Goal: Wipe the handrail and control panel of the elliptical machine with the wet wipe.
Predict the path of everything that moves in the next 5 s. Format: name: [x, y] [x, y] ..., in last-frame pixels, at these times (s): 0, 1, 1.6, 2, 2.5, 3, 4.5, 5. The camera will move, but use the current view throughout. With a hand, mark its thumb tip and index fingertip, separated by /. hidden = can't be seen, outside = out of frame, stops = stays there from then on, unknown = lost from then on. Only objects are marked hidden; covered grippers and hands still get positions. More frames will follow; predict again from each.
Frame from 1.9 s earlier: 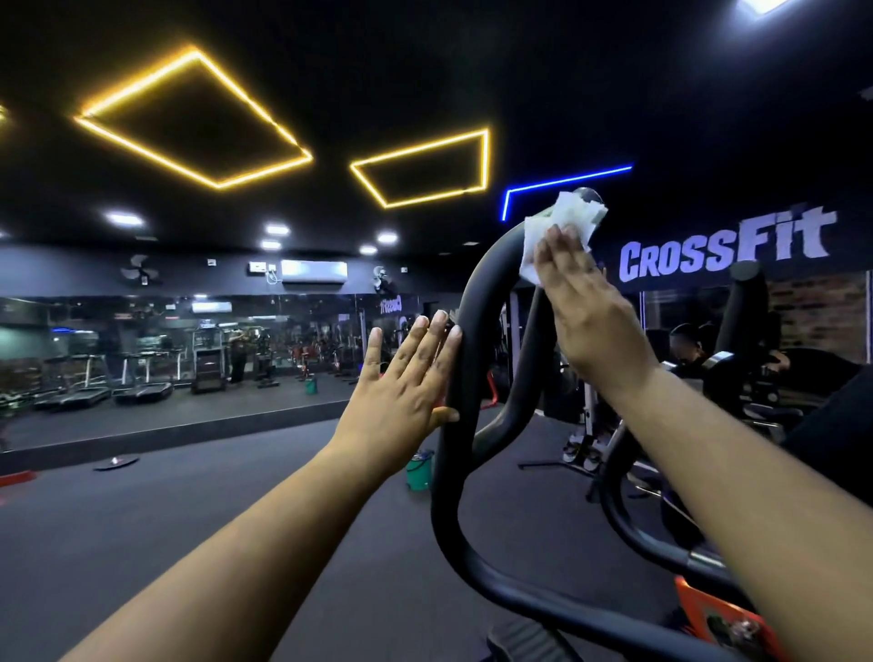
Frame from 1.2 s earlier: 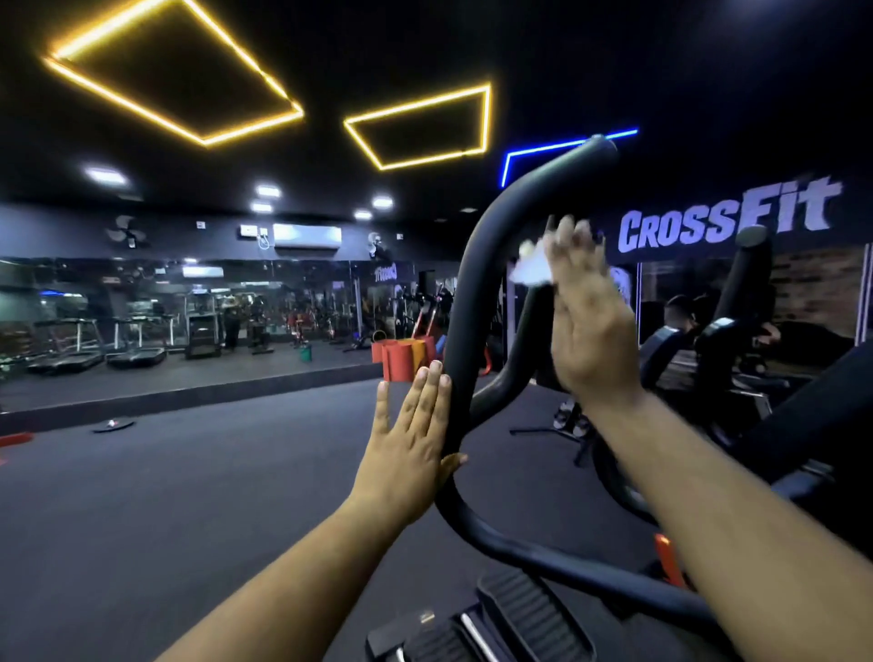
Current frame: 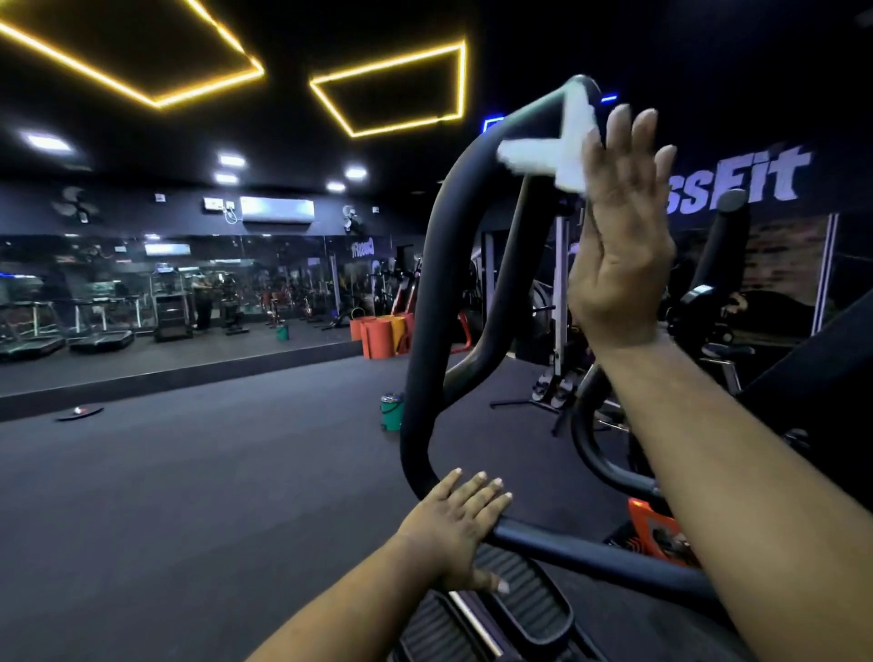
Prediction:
white wet wipe: [562, 145] [432, 335] [528, 210] [485, 383] [402, 516] [337, 533] [347, 420] [375, 401]
left hand: [507, 584]/[507, 487] [478, 572]/[487, 483] [420, 408]/[413, 329] [420, 432]/[406, 356] [397, 521]/[402, 488] [325, 528]/[325, 532] [338, 412]/[340, 413] [372, 389]/[378, 393]
right hand: [604, 199]/[600, 144] [470, 375]/[428, 353] [538, 261]/[512, 220] [497, 432]/[470, 392] [417, 518]/[407, 502] [341, 534]/[354, 518] [356, 425]/[353, 425] [376, 406]/[377, 407]

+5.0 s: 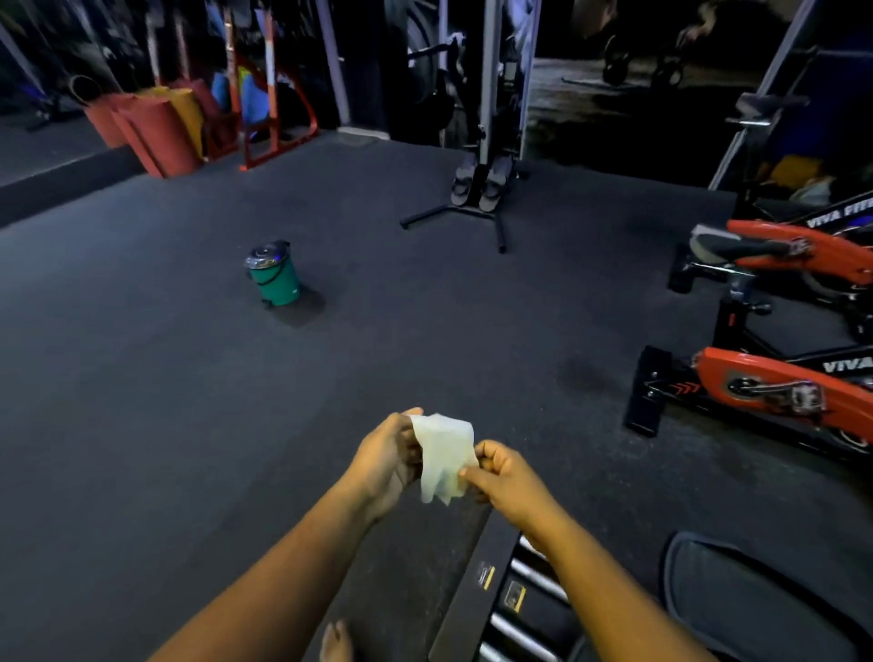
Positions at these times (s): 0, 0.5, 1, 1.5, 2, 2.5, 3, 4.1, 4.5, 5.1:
white wet wipe: [445, 455] [461, 328] [588, 227] [706, 235] [858, 236] outside outside hidden hidden hidden
left hand: [414, 419]/[429, 419] [461, 317]/[462, 299] [581, 222]/[588, 217] [707, 214]/[716, 221] outside outside outside unknown
right hand: [460, 473]/[462, 471] [470, 321]/[471, 316] [601, 246]/[595, 232] [736, 245]/[728, 219] [856, 220]/[868, 244] outside outside unknown

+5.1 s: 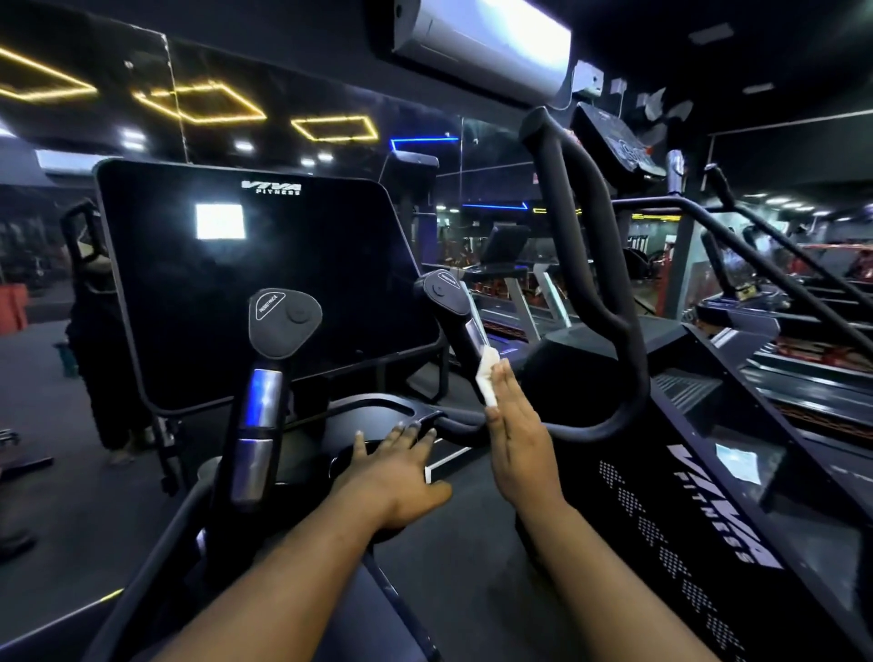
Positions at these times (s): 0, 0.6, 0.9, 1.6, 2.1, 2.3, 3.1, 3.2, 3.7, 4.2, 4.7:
white wet wipe: [487, 374] [459, 302] [456, 306] [443, 286] [448, 293] [474, 309] [475, 337] [473, 328] [472, 341] stops
right hand: [492, 401]/[500, 364] [435, 351]/[461, 293] [434, 360]/[460, 293] [411, 335]/[438, 269] [413, 328]/[449, 270] [429, 330]/[450, 319] [441, 348]/[484, 327] [434, 339]/[484, 321] [420, 364]/[487, 336] [484, 376]/[481, 321] [461, 375]/[480, 322]

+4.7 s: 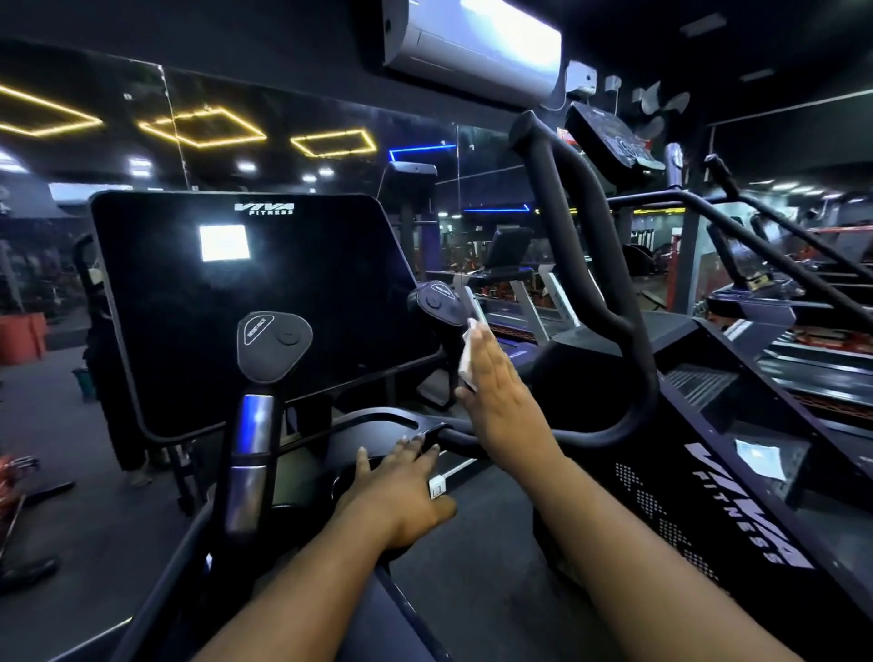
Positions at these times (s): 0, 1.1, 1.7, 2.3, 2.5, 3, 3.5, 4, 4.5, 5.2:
white wet wipe: [468, 355] [381, 361] [252, 336] [220, 535] [233, 427] [282, 415] [278, 458] [241, 348] [222, 582] outside
left hand: [451, 495]/[437, 436] [350, 544]/[372, 484] [272, 500]/[181, 413] [294, 612]/[180, 477] [297, 586]/[183, 448] [284, 601]/[191, 450] [274, 621]/[190, 457] [279, 622]/[183, 461] outside/[211, 560] outside/[236, 658]
right hand: [461, 386]/[478, 331] [399, 341]/[379, 355] [251, 362]/[267, 296] [231, 573]/[212, 488] [224, 487]/[260, 384] [184, 445]/[236, 426] [232, 461]/[222, 466] [254, 392]/[251, 332] [242, 638]/[224, 568] outside/[242, 639]

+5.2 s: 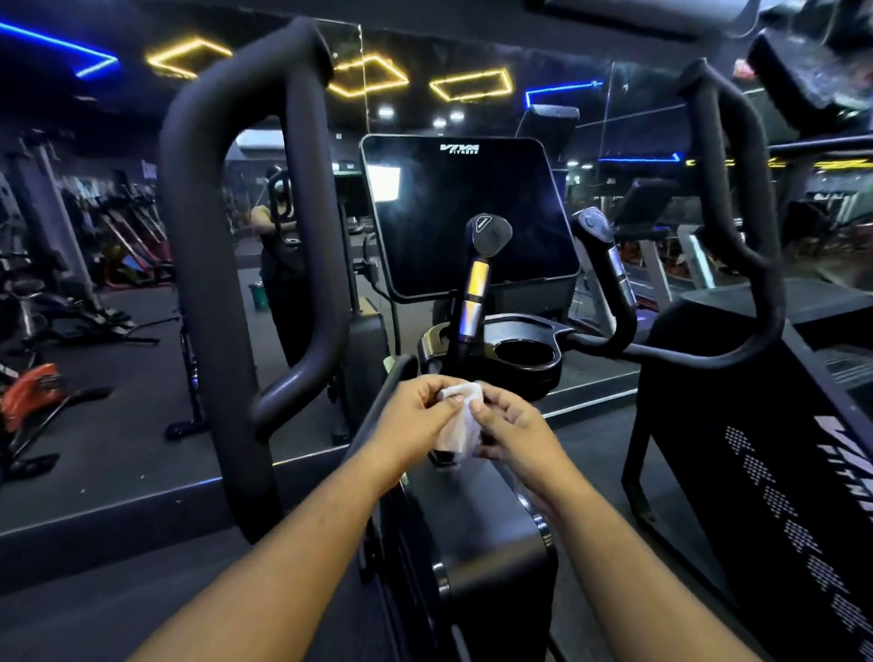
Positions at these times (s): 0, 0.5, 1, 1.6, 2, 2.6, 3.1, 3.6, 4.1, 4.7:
white wet wipe: [460, 418] [514, 353] [425, 343] [430, 336] [428, 344] [442, 341] [487, 343] [539, 344] [528, 323] hidden
left hand: [456, 400]/[469, 390] [440, 337]/[444, 346] [480, 378]/[445, 334] [428, 409]/[402, 357] [407, 381]/[399, 354] [414, 380]/[399, 355] stops
right hand: [469, 400]/[466, 389] [519, 343]/[516, 347] [453, 354]/[448, 354] [436, 359]/[431, 352] [442, 373]/[423, 360] [466, 370]/[465, 353] [469, 370]/[466, 359] [521, 351]/[547, 332] [510, 330]/[525, 320] [485, 338]/[484, 328]

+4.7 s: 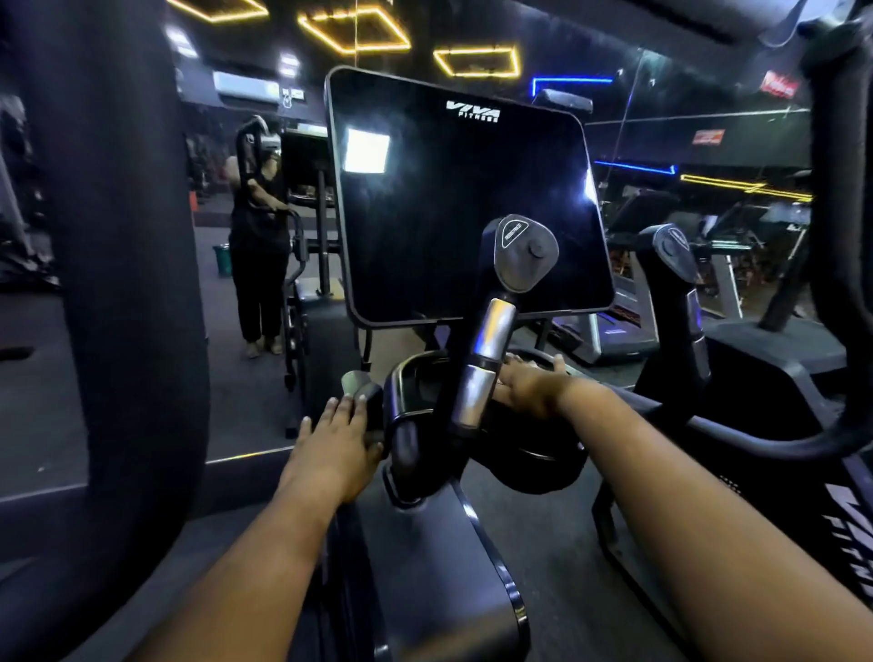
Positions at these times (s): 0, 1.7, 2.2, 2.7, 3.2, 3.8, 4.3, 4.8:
white wet wipe: hidden [404, 395] [562, 375] [550, 369] [488, 403] [557, 432] [554, 447] [566, 444]
right hand: [482, 385]/[479, 365] [433, 434]/[425, 396] [524, 386]/[550, 360] [516, 379]/[543, 358] [499, 413]/[476, 401] [534, 476]/[556, 416] [487, 469]/[567, 442] [507, 505]/[569, 424]

